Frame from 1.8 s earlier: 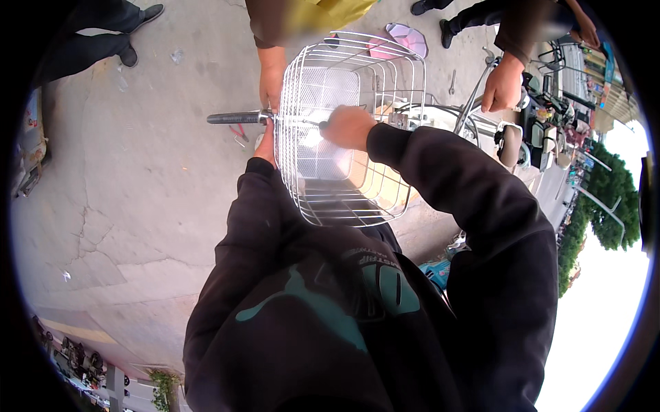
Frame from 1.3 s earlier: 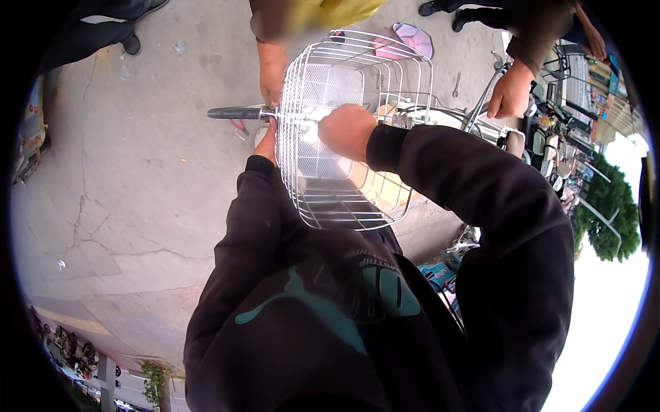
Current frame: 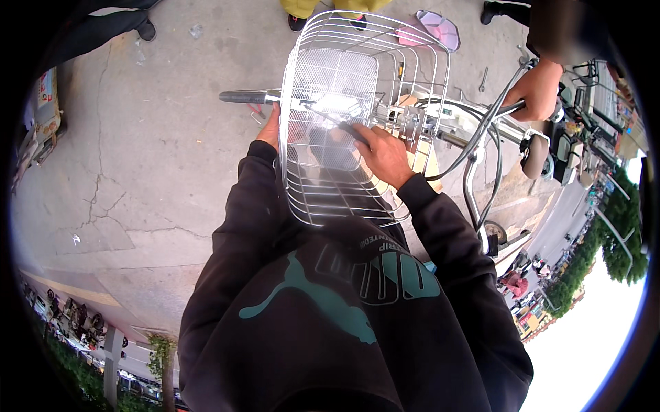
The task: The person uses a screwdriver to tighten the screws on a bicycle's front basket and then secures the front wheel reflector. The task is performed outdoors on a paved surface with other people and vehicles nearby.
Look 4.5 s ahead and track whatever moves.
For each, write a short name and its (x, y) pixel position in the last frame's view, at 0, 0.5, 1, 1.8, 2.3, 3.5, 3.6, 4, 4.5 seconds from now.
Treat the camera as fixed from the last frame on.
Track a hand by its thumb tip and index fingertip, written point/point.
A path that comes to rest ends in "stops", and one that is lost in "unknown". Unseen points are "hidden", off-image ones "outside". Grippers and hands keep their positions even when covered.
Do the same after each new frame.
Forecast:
black-handled screwdriver: (342, 126) (342, 125) (341, 124) (321, 112) (324, 112) (319, 104) (319, 109) (331, 104) (324, 110)
silver wire bicycle basket: (361, 118) (362, 119) (362, 119) (372, 119) (379, 116) (376, 115) (376, 118) stops
left hand: (288, 113)/(300, 110) (295, 115)/(301, 111) (278, 105)/(300, 107) (288, 100)/(312, 105) stops
right hand: (357, 144)/(355, 126) (357, 142)/(355, 124) (358, 143)/(354, 125) (343, 128)/(345, 122) (341, 122)/(331, 111) (329, 122)/(336, 114) (337, 122)/(339, 118) (334, 109)/(345, 104) (329, 118)/(341, 118)

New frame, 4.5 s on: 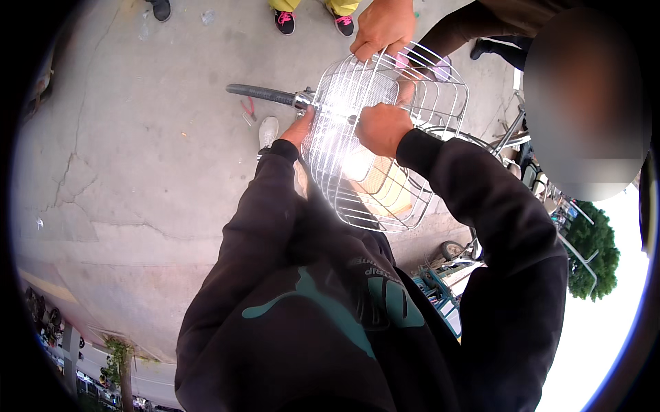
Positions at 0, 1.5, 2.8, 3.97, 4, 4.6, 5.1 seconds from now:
black-handled screwdriver: (357, 121) (357, 117) (372, 137) (360, 112) (361, 109) (360, 118) (372, 116)
silver wire bicycle basket: (383, 138) (382, 139) (397, 135) (399, 139) stops
left hand: (308, 105)/(327, 113) (310, 107)/(329, 115) (323, 124)/(314, 104) (331, 152)/(333, 112) (332, 153)/(334, 112) (332, 152)/(332, 110) (339, 153)/(338, 113)
right hand: (361, 128)/(370, 130) (369, 127)/(376, 128) (379, 155)/(386, 147) (372, 123)/(374, 123) (371, 119)/(373, 120) (375, 131)/(376, 128) (386, 122)/(389, 119)

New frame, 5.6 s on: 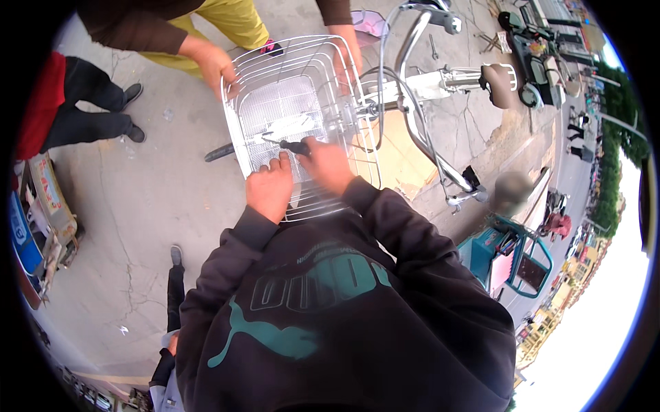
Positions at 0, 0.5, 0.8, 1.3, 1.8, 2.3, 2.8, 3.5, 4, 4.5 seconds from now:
black-handled screwdriver: (287, 144) (290, 140) (285, 145) (303, 148) (304, 147) (290, 137) (281, 127) (301, 128) (289, 131) (292, 137)
silver wire bicycle basket: (297, 124) (298, 120) (292, 122) (294, 124) (294, 124) (294, 124) (297, 132) (292, 134) (306, 140) (313, 139)
left hand: (279, 175)/(279, 155) (279, 157)/(278, 131) (274, 160)/(273, 133) (310, 160)/(295, 137) (308, 159)/(294, 139) (308, 175)/(294, 159) (316, 214)/(302, 212) (337, 199)/(333, 200) (346, 213)/(343, 216) (351, 217)/(351, 217)
right hand: (301, 158)/(309, 150) (293, 156)/(304, 147) (288, 159)/(296, 147) (307, 158)/(311, 145) (307, 158)/(310, 143) (306, 146)/(297, 138) (298, 122)/(301, 122) (303, 126)/(307, 122) (301, 131)/(305, 128) (301, 136)/(307, 137)

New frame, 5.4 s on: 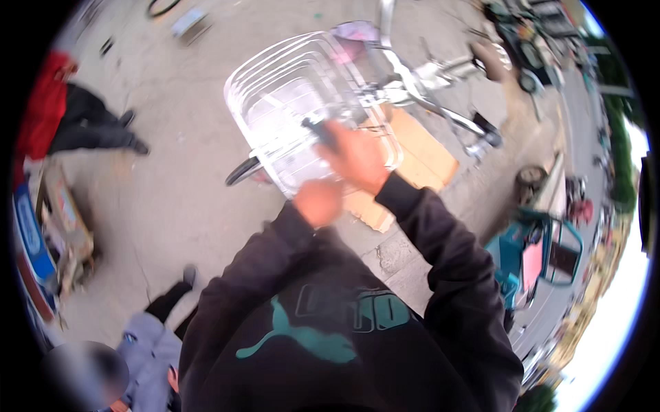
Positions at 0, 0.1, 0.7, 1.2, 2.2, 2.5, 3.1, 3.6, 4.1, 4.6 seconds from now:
black-handled screwdriver: (315, 129) (349, 137) (397, 262) (312, 297) (202, 350) (211, 317) (249, 216) (290, 190) (280, 175) (271, 162)
silver wire bicycle basket: (306, 113) (332, 109) (347, 120) (343, 128) (336, 119) (335, 124) (334, 130) (310, 153) (289, 148) (290, 142)
bicycle front wheel: (245, 171) (245, 171) (245, 171) (245, 171) (245, 171) (245, 171) (245, 171) (245, 171) (266, 159) (262, 159)
left hand: (338, 199)/(338, 193) (339, 198)/(337, 195) (355, 180)/(355, 167) (338, 191)/(362, 169) (340, 176)/(327, 162) (330, 191)/(332, 180) (290, 148)/(303, 145) (309, 138)/(317, 130) (306, 162)/(311, 140) (281, 132)/(282, 127)
right hand: (357, 121)/(360, 107) (356, 159)/(361, 138) (380, 277)/(389, 272) (295, 301)/(302, 299) (194, 342)/(191, 343) (203, 309)/(202, 311) (238, 209)/(241, 210) (283, 184)/(284, 183) (267, 165)/(275, 169) (257, 155)/(269, 161)

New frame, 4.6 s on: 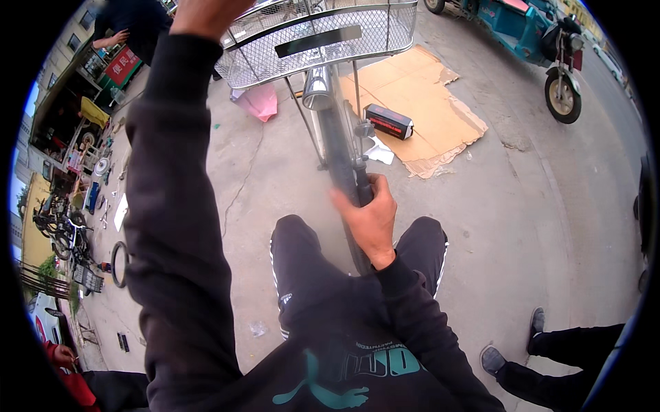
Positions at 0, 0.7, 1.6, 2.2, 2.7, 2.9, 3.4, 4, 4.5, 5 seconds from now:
black-handled screwdriver: (361, 173) (373, 168) (426, 77) (390, 65) (385, 64) (387, 63) (390, 66) (396, 125) (371, 123) (373, 123)
silver wire bicycle basket: (318, 36) (324, 45) (313, 59) (281, 52) (282, 45) (284, 45) (323, 46) stops
bicycle front wheel: (345, 175) (352, 167) (345, 144) (345, 144) (345, 144) (345, 144) (345, 144) (350, 169) stops
left hand: outside (305, 77)/(318, 64) (317, 99)/(311, 64) (282, 97)/(274, 63) (267, 108)/(272, 69) (274, 107)/(277, 67) (304, 98)/(291, 60) (316, 90)/(298, 69) (311, 81)/(339, 79) (317, 80)/(345, 59)
right hand: (335, 191)/(358, 182) (347, 195)/(369, 184) (409, 73)/(401, 78) (370, 59)/(363, 58) (364, 58)/(354, 63) (366, 57)/(356, 63) (368, 59)/(362, 63) (356, 132)/(368, 128) (339, 147)/(350, 114) (340, 149)/(349, 114)

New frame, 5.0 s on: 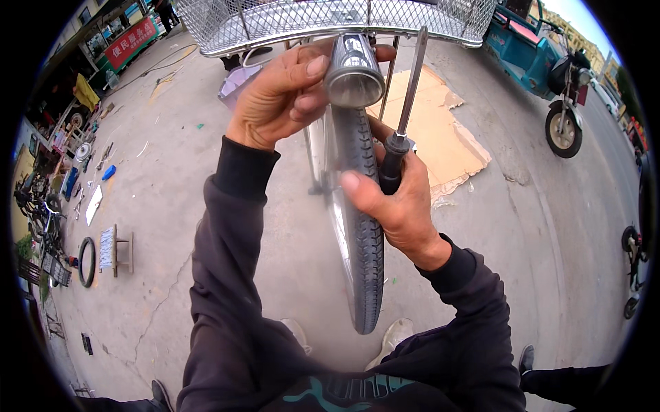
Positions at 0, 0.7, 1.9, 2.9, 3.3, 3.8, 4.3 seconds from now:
black-handled screwdriver: (399, 141) (404, 148) (424, 142) (438, 140) (440, 141) (417, 149) (407, 153)
silver wire bicycle basket: (335, 19) (335, 19) (390, 20) outside (394, 9) (355, 27) (344, 30)
bicycle front wheel: (357, 206) (355, 190) (362, 180) (325, 176) (350, 173) (364, 178) (367, 176)
left hand: (323, 56)/(365, 42) (327, 63)/(378, 40) (315, 46)/(330, 59) (349, 54)/(375, 74) (337, 54)/(358, 76) (320, 52)/(343, 68) (317, 56)/(342, 61)
right hand: (345, 178)/(360, 124) (349, 185)/(361, 125) (379, 172)/(380, 123) (405, 169)/(408, 138) (394, 173)/(392, 130) (372, 167)/(376, 135) (375, 164)/(375, 141)

